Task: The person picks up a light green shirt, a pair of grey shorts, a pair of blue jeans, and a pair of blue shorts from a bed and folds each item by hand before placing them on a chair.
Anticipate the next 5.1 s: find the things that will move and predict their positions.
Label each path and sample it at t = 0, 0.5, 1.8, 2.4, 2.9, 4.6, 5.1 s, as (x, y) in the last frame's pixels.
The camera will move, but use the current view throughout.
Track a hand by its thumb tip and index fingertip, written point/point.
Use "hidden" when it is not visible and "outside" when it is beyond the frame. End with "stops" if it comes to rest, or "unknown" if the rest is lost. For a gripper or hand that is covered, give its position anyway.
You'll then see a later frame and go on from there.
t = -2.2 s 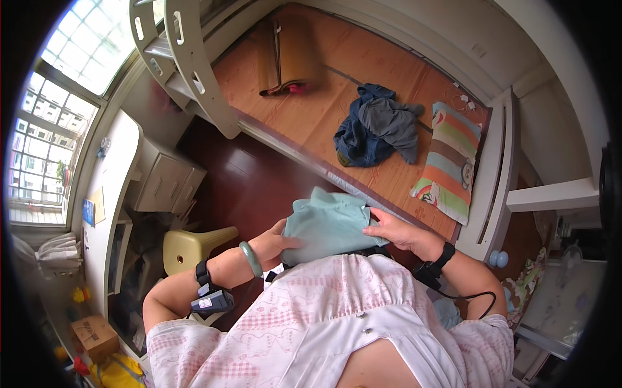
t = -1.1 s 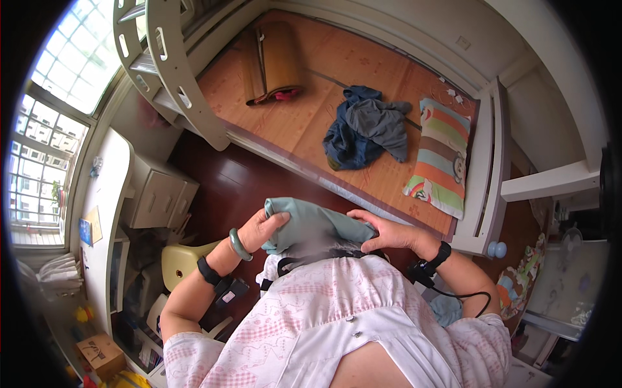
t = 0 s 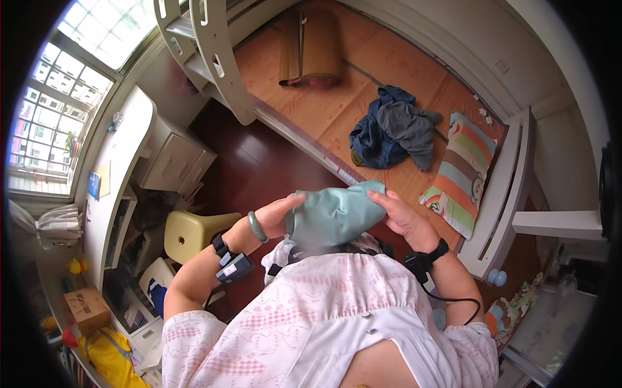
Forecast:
light green shirt: (332, 214) (338, 211) (311, 176) (315, 165) (312, 99) (318, 111) (318, 111)
grey shorts: (408, 129) (408, 129) (408, 129) (408, 129) (408, 129) (407, 133) (462, 163)
left hand: (305, 193)/(325, 197) (309, 202)/(324, 204) (278, 182)/(292, 186) (268, 187)/(268, 181) (276, 195)/(275, 191) (291, 198)/(296, 202) (296, 198)/(301, 199)
right hand: (370, 190)/(359, 188) (386, 176)/(386, 163) (326, 160)/(314, 161) (323, 158)/(321, 152) (332, 109)/(331, 109) (397, 144)/(400, 146) (471, 191)/(468, 193)

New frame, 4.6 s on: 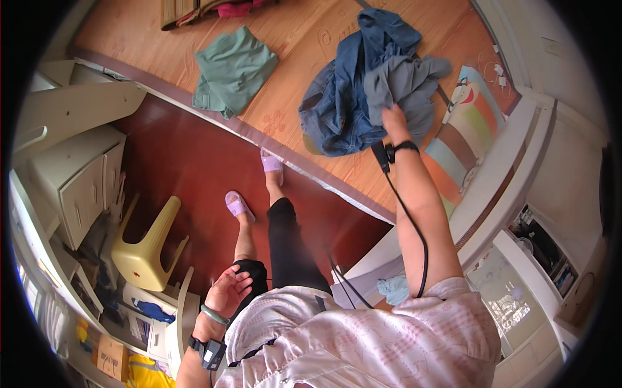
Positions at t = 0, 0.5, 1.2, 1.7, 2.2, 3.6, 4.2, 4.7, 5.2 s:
grey shorts: (403, 89) (469, 147) (430, 195) (309, 381) (329, 387) outside outside outside outside
left hand: (231, 271)/(237, 267) (236, 263)/(243, 259) (223, 267)/(229, 259) (273, 267)/(258, 238) (264, 303)/(265, 291) (333, 378)/(347, 362) outside outside outside
right hand: (384, 104)/(388, 102) (469, 193)/(465, 192) (461, 224)/(459, 204) outside (370, 383)/(358, 377) (419, 327)/(414, 318) (348, 347)/(358, 330) (323, 379)/(315, 373) (362, 312)/(351, 308)

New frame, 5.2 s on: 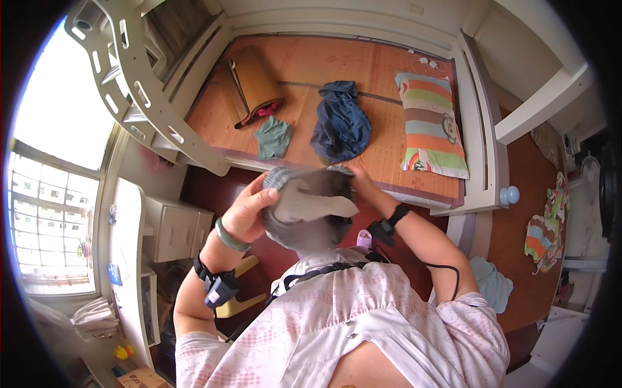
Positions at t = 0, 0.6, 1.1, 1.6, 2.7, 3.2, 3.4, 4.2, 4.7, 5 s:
grey shorts: (307, 208) (300, 177) (321, 188) (303, 199) (301, 180) (314, 172) (319, 176) (310, 184) (296, 188) (302, 182)
left hand: (276, 189)/(292, 170) (229, 170)/(225, 164) (255, 168)/(258, 163) (243, 203)/(253, 201) (236, 181)/(237, 161) (235, 185)/(254, 170) (237, 185)/(255, 171) (241, 198)/(243, 189) (217, 183)/(215, 171) (166, 206)/(161, 193)
right hand: (342, 171)/(333, 170) (397, 159)/(391, 150) (386, 152)/(384, 147) (399, 144)/(393, 139) (388, 144)/(384, 135) (400, 125)/(399, 121) (402, 126)/(401, 122) (398, 131)/(398, 130) (385, 142)/(384, 141) (404, 141)/(401, 137)

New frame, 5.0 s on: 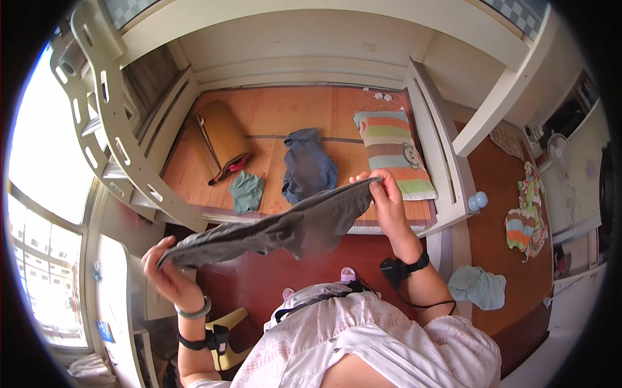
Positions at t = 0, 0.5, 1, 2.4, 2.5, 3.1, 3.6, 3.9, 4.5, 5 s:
grey shorts: (287, 228) (292, 291) (268, 236) (232, 317) (265, 317) (248, 289) (246, 295) (260, 292) (188, 297) (266, 316)
left hand: (165, 258)/(159, 246) (157, 211)/(148, 187) (284, 164)/(277, 144) (239, 309)/(278, 276) (240, 316)/(284, 284) (266, 279)/(282, 275) (270, 307)/(265, 295) (279, 330)/(270, 302) (236, 282)/(239, 279) (237, 348)/(252, 347)
right hand: (369, 179)/(366, 176) (373, 122)/(361, 114) (271, 138)/(260, 129) (385, 221)/(350, 222) (362, 223)/(332, 224) (328, 255)/(317, 264) (362, 253)/(351, 257) (363, 293)/(350, 282) (360, 218)/(361, 226) (337, 293)/(329, 305)

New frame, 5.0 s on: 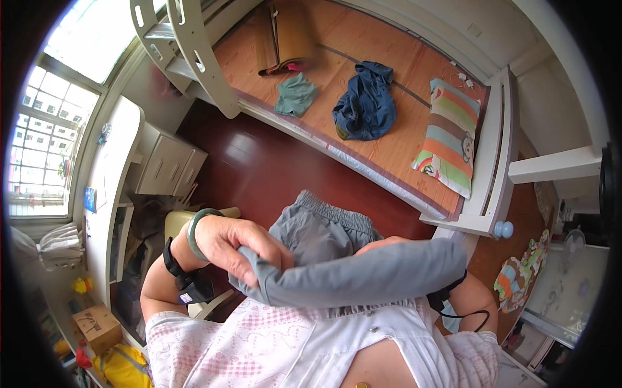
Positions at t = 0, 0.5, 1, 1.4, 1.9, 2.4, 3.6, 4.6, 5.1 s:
grey shorts: (340, 262) (325, 223) (263, 212) (266, 181) (328, 84) (288, 93) (294, 95) stops
blue jeans: (365, 103) (365, 103) (365, 103) (365, 103) (365, 103) (365, 103) (357, 110) (313, 188) (316, 187)
left hand: (249, 277)/(266, 280) (273, 226)/(287, 215) (251, 214)/(266, 209) (212, 162)/(225, 163) (218, 178)/(227, 176) (243, 185)/(250, 182) (263, 162)/(270, 161) (317, 123)/(332, 94) (309, 168)/(320, 139)
right hand: (375, 245)/(357, 254) (385, 220)/(368, 223) (309, 243)/(301, 207) (310, 192)/(306, 177) (344, 87)/(347, 79) (308, 116)/(313, 106) (387, 119)/(382, 119) (356, 218)/(353, 199) (334, 213)/(346, 188)

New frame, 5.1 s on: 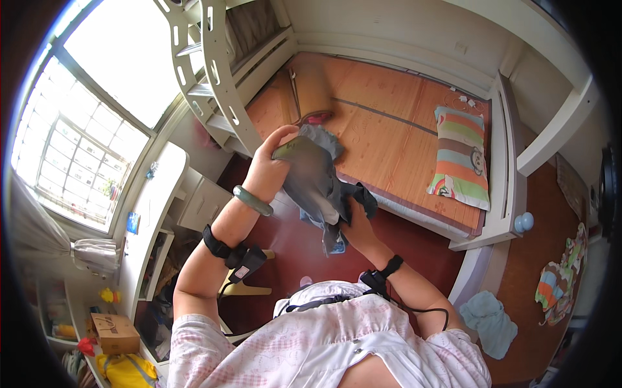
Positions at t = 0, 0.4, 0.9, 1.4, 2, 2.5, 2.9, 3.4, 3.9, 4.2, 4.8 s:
blue jeans: (321, 192) (288, 209) (255, 226) (229, 216) (164, 235) (196, 217) (221, 184) (234, 205) (208, 256) (203, 246) (170, 299)
left hand: (294, 149)/(299, 131) (234, 178)/(237, 171) (213, 197)/(222, 188) (183, 206)/(183, 192) (123, 238)/(108, 227) (150, 173)/(141, 163) (179, 116)/(174, 94) (212, 156)/(209, 146) (232, 206)/(226, 194) (209, 209)/(204, 200) (243, 246)/(244, 229)
right hand: (342, 219)/(350, 196) (393, 167)/(389, 162) (371, 175)/(363, 169) (374, 159)/(368, 146) (438, 144)/(425, 121) (352, 78)/(339, 67) (196, 67)/(197, 77) (266, 182)/(260, 157) (291, 246)/(298, 231) (291, 230)/(303, 223) (269, 263)/(267, 207)

